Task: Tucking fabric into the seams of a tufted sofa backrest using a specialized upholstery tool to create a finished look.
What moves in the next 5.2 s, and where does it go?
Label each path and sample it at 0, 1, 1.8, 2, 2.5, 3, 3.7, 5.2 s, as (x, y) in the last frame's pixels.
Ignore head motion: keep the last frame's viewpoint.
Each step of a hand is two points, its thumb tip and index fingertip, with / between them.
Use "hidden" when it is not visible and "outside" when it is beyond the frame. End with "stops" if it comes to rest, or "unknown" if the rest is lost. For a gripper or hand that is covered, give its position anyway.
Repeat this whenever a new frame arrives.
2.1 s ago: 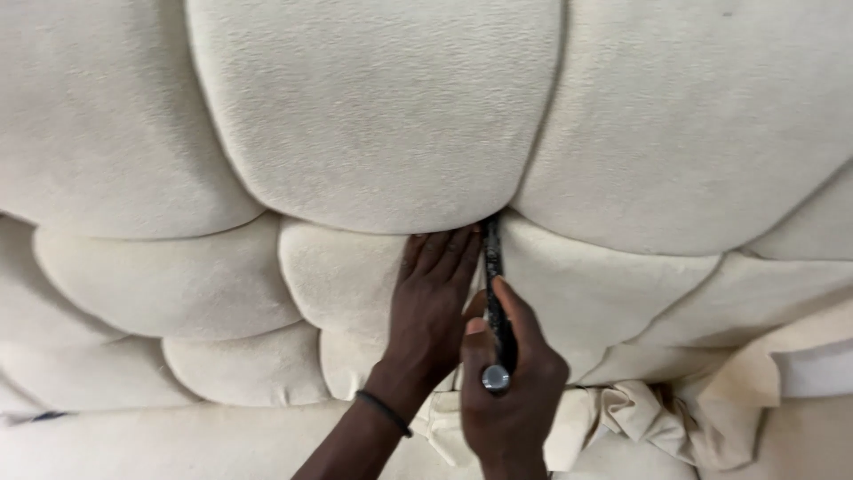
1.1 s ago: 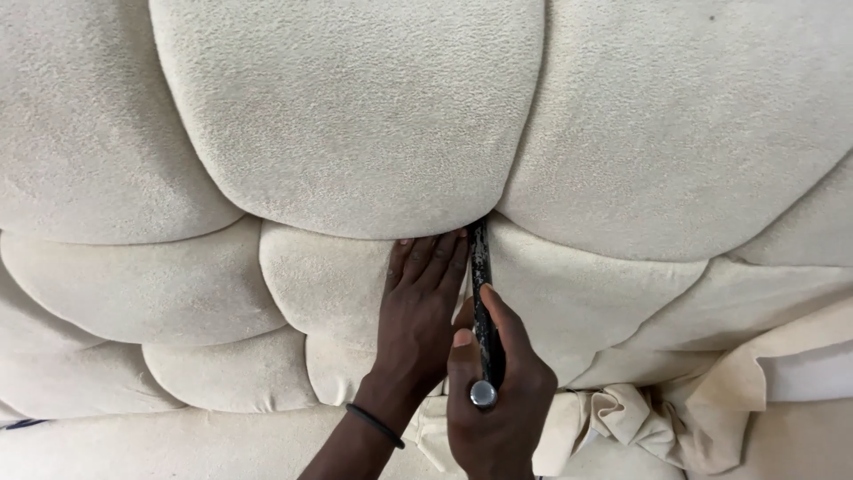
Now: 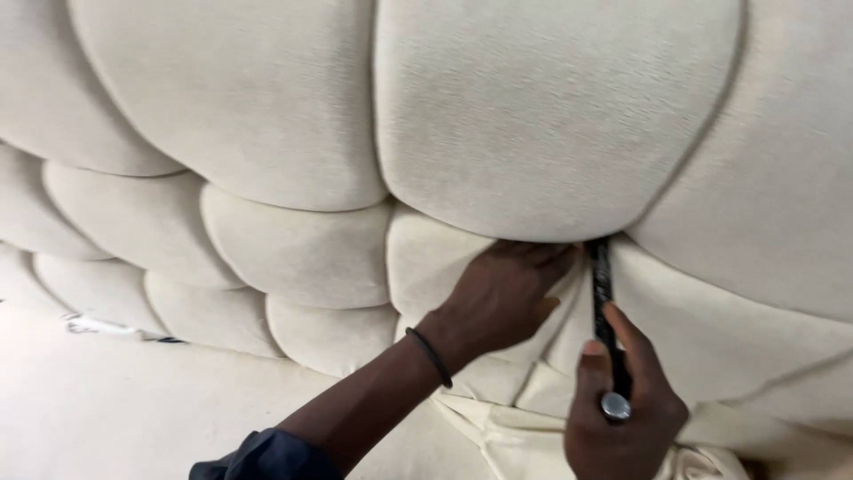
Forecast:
black upholstery tool with silver cap: (606, 324) (621, 318) (619, 328) (619, 328) (614, 323) (613, 314) (623, 318) (635, 330)
left hand: (549, 300)/(573, 245) (445, 252)/(393, 215) (461, 341)/(450, 343) (496, 344)/(473, 363) (512, 362)/(489, 368) (521, 356)/(489, 373) (553, 354)/(521, 368) (543, 354)/(541, 350)
right hand: (599, 338)/(608, 307) (620, 334)/(627, 302) (610, 344)/(623, 308) (608, 345)/(623, 310) (604, 343)/(617, 310) (602, 338)/(617, 304) (609, 341)/(624, 304) (615, 344)/(634, 308)

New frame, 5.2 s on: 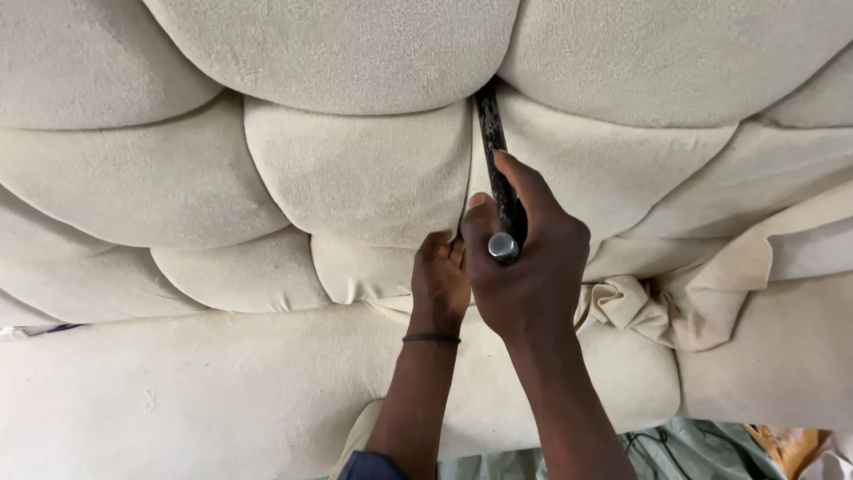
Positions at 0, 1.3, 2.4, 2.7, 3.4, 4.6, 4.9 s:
left hand: (450, 233)/(448, 229) (447, 236)/(452, 227) (455, 224)/(450, 231) (455, 244)/(461, 238) (457, 251)/(462, 245) (495, 285)/(461, 239) (498, 255)/(451, 226)

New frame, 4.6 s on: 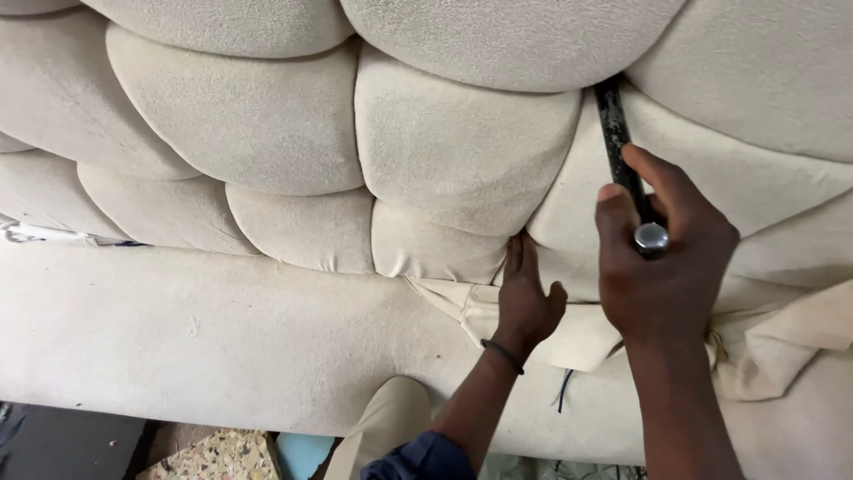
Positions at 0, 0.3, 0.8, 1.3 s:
left hand: (556, 288)/(530, 235) (565, 258)/(519, 220) (387, 213)/(377, 199) (488, 242)/(466, 214)
right hand: (613, 189)/(623, 151) (610, 191)/(616, 154) (610, 192)/(625, 153) (630, 199)/(634, 157)

